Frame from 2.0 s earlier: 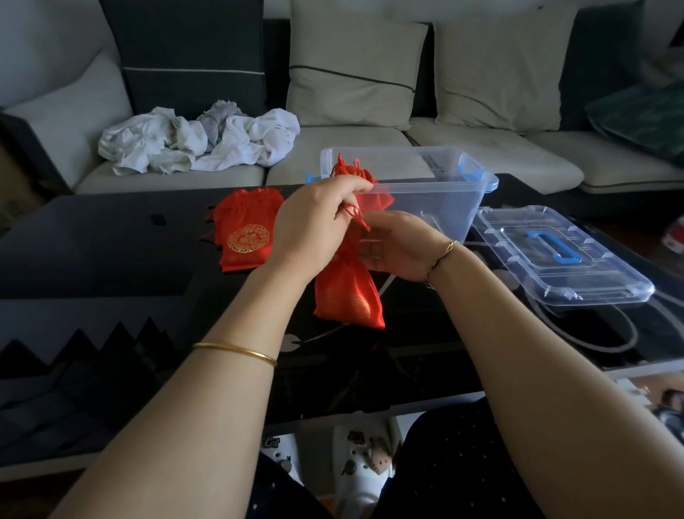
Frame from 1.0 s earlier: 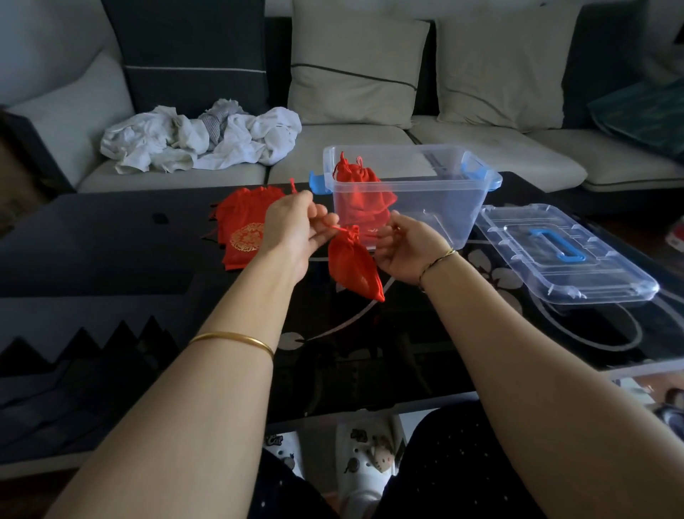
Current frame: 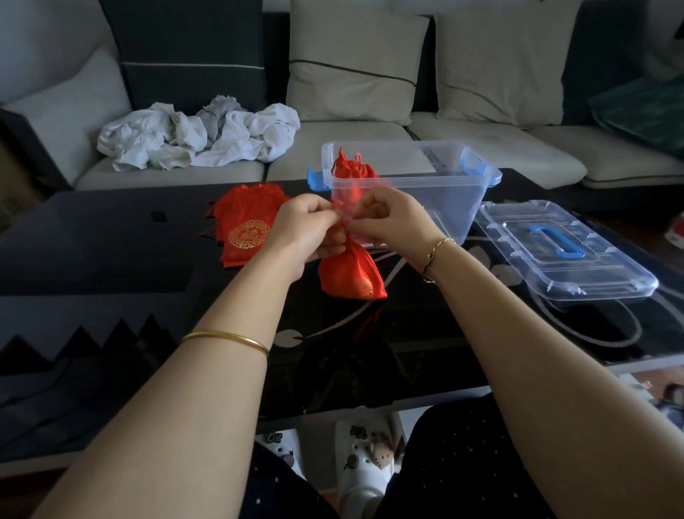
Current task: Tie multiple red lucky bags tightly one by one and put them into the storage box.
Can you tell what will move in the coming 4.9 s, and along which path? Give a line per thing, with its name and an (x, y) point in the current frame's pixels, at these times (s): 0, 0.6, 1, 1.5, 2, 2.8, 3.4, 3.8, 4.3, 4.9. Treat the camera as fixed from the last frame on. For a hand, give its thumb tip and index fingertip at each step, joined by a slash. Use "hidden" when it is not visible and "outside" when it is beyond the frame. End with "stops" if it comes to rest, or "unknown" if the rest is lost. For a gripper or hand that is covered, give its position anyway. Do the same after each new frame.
red drawstring lucky bag with gold emblem: (352, 271) (346, 270) (354, 273) (356, 265) (348, 253) (412, 177) (417, 214) stops
red drawstring lucky bag with gold emblem: (248, 227) (248, 227) (248, 227) (248, 227) (248, 227) (248, 227) (248, 227) (256, 232) (249, 238) (347, 258)
left hand: (341, 212)/(344, 216) (305, 207)/(313, 200) (360, 218)/(355, 213) (335, 214)/(334, 224) (331, 195)/(338, 204) (283, 143)/(288, 144) (241, 252)/(225, 251) (241, 265)/(232, 264) (258, 242)/(257, 250) (318, 268)/(338, 247)
right hand: (352, 228)/(355, 220) (349, 219)/(352, 228) (354, 221)/(364, 231) (383, 221)/(385, 230) (357, 260)/(369, 239) (424, 166)/(428, 165) (307, 204)/(297, 215) (269, 245)/(284, 250) (285, 269)/(288, 268) (374, 234)/(365, 232)

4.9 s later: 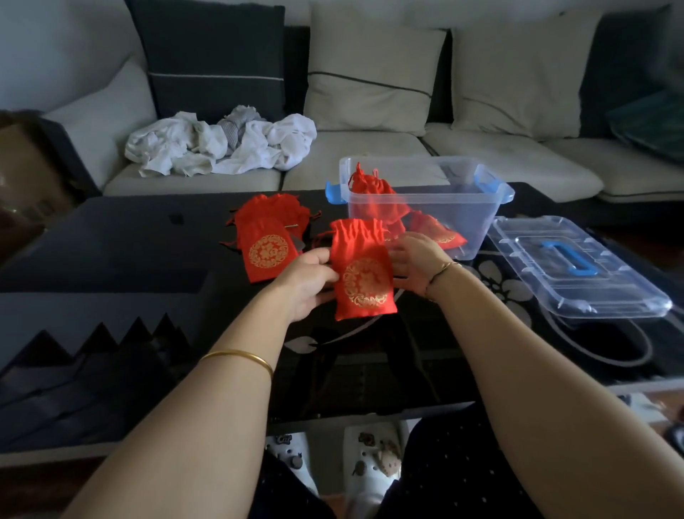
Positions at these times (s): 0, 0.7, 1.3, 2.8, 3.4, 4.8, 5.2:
red drawstring lucky bag with gold emblem: (361, 270) (366, 278) (363, 265) (359, 280) (368, 293) (360, 285) (359, 284)
left hand: (334, 279)/(353, 259) (309, 217)/(330, 228) (275, 229)/(286, 239) (371, 221)/(373, 215) (367, 206)/(379, 188) (360, 222)/(362, 229) (352, 222)/(353, 221)
right hand: (388, 247)/(379, 245) (411, 241)/(409, 242) (437, 224)/(440, 233) (379, 227)/(386, 245) (373, 216)/(365, 229) (362, 242)/(368, 232) (365, 233)/(366, 241)

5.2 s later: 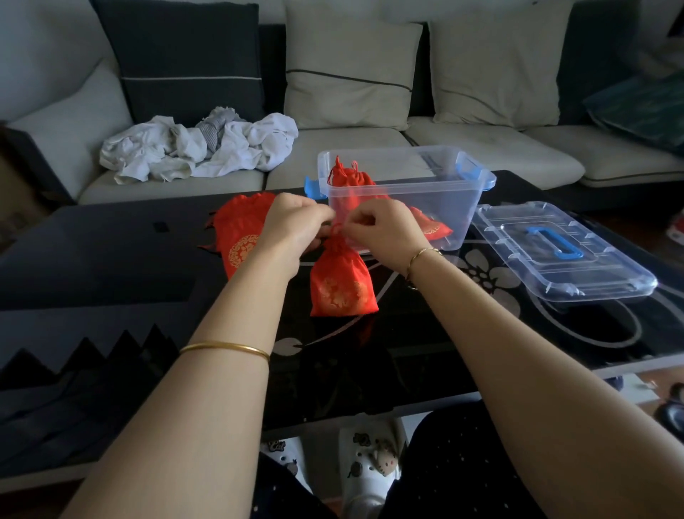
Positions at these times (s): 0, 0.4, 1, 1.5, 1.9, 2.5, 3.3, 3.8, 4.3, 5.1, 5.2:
red drawstring lucky bag with gold emblem: (342, 279) (352, 278) (350, 276) (367, 224) (419, 148) (418, 217) stops
red drawstring lucky bag with gold emblem: (243, 241) (243, 241) (243, 241) (243, 241) (243, 241) (245, 238) (304, 264) (337, 284) (334, 279) (321, 258) (322, 276)
left hand: (331, 215)/(330, 214) (351, 225)/(348, 216) (328, 220)/(331, 229) (350, 170)/(355, 176) (291, 162)/(301, 165) (247, 270)/(240, 259) (274, 237)/(281, 242) (319, 243)/(326, 228) (283, 236)/(297, 238) (299, 185)/(310, 188) (327, 199)/(341, 199)
right hand: (344, 226)/(346, 235) (346, 227)/(356, 231) (363, 235)/(361, 244) (387, 224)/(385, 217) (442, 135)/(437, 134) (290, 222)/(279, 218) (333, 277)/(329, 263) (373, 247)/(357, 239) (385, 227)/(382, 245) (397, 217)/(393, 222) (385, 201)/(378, 208)

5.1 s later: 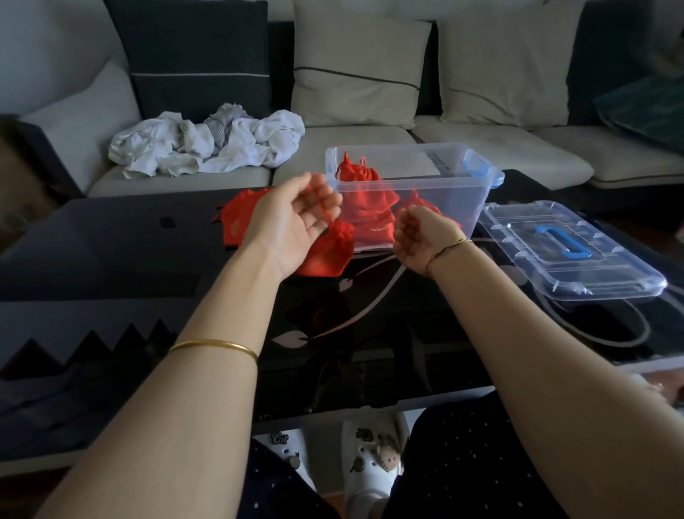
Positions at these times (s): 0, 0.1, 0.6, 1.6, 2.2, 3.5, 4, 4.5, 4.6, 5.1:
red drawstring lucky bag with gold emblem: (328, 251) (329, 269) (337, 276) (350, 281) (358, 291) (370, 270) (366, 269) (340, 255) (355, 252) (349, 255)
left hand: (308, 178)/(319, 181) (336, 192)/(350, 192) (347, 217)/(351, 227) (334, 217)/(347, 209) (336, 207)/(348, 192) (357, 222)/(357, 226) (332, 213)/(337, 218) (325, 215)/(331, 219) (332, 220)/(330, 212) (353, 211)/(352, 207)
right hand: (405, 213)/(400, 217) (393, 196)/(386, 202) (361, 189)/(349, 217) (347, 226)/(338, 225) (341, 221)/(339, 224) (353, 205)/(349, 217) (344, 221)/(351, 214) (337, 219)/(332, 221) (340, 219)/(341, 230) (349, 216)/(356, 223)

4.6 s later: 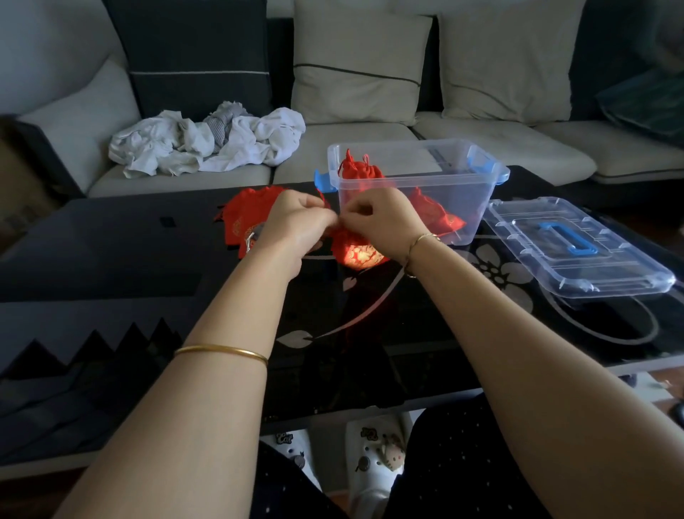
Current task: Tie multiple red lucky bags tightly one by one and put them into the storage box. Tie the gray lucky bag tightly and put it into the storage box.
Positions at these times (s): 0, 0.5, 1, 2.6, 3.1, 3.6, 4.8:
red drawstring lucky bag with gold emblem: (359, 250) (352, 253) (358, 253) (427, 213) stops
small gray drawstring bag: (255, 233) (255, 233) (255, 233) (255, 233) (265, 207) (257, 214) (360, 276)
left hand: (336, 218)/(334, 210) (357, 209)/(356, 205) (346, 209)/(340, 210) (268, 196)/(269, 191) (281, 265)/(276, 255) (279, 271)/(283, 267) (317, 252)/(328, 250)
right hand: (345, 217)/(345, 228) (353, 214)/(361, 221) (361, 220)/(360, 223) (417, 129)/(415, 136) (308, 238)/(307, 243) (285, 241)/(299, 235) (381, 244)/(373, 254)

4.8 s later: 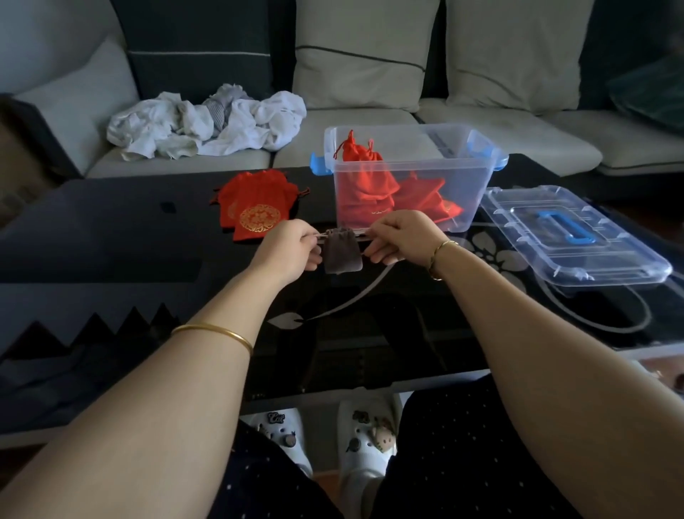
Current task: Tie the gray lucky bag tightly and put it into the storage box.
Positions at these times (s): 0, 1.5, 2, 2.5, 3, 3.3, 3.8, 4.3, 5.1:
small gray drawstring bag: (342, 251) (354, 274) (349, 258) (346, 263) (342, 256) (347, 244) (342, 235) (343, 245) (347, 258)
left hand: (310, 235)/(321, 234) (344, 229)/(343, 234) (338, 230)/(333, 221) (329, 222)/(334, 212) (332, 203)/(332, 200) (340, 206)/(339, 209) (309, 193)/(312, 225) (337, 203)/(344, 212) (335, 222)/(338, 223)
right hand: (374, 228)/(367, 238) (347, 229)/(346, 241) (359, 232)/(338, 225) (340, 236)/(341, 238) (340, 220)/(335, 226) (355, 212)/(353, 218) (369, 223)/(356, 222) (358, 216)/(356, 225) (345, 222)/(338, 219)

